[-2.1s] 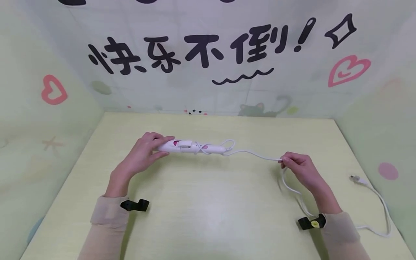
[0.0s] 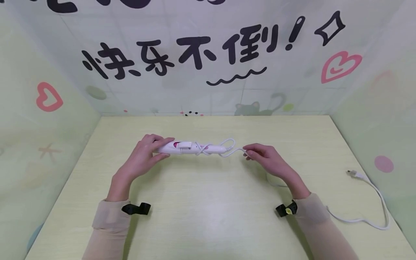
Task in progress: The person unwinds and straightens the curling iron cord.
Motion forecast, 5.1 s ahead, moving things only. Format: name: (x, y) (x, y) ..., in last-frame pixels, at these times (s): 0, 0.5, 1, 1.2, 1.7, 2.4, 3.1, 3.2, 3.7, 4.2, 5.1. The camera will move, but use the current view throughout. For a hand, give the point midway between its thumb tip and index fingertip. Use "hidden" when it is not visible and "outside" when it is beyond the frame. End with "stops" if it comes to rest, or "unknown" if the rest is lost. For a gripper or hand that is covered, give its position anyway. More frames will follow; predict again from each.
right hand: (240, 152) (234, 159) (239, 163) (243, 161) (250, 152) (258, 148) (274, 152) (273, 155) (259, 171) (249, 162) (220, 165)

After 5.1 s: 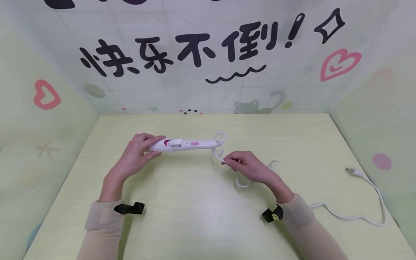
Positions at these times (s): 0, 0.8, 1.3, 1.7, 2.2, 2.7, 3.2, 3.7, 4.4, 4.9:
white and pink curling iron with cord: (183, 145) (179, 150) (176, 150) (177, 147) (179, 147) (181, 148) (168, 135) (172, 138) (185, 154) (185, 168)
left hand: (156, 147) (153, 152) (150, 152) (151, 150) (153, 150) (155, 150) (146, 142) (149, 144) (161, 156) (160, 164)
right hand: (219, 163) (232, 155) (235, 159) (230, 163) (228, 170) (224, 171) (238, 175) (241, 175) (232, 161) (246, 144)

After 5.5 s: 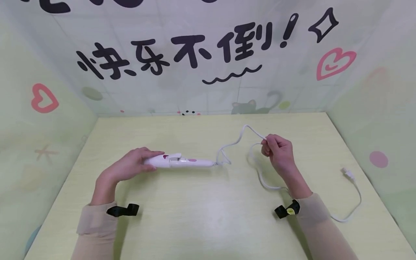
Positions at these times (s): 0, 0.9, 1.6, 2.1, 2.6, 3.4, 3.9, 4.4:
white and pink curling iron with cord: (180, 162) (158, 141) (157, 157) (153, 157) (152, 158) (149, 160) (152, 155) (149, 155)
left hand: (154, 161) (136, 148) (131, 158) (126, 158) (127, 160) (124, 161) (128, 156) (125, 155)
right hand: (258, 140) (273, 143) (293, 135) (270, 137) (237, 138) (229, 131) (223, 129) (217, 133)

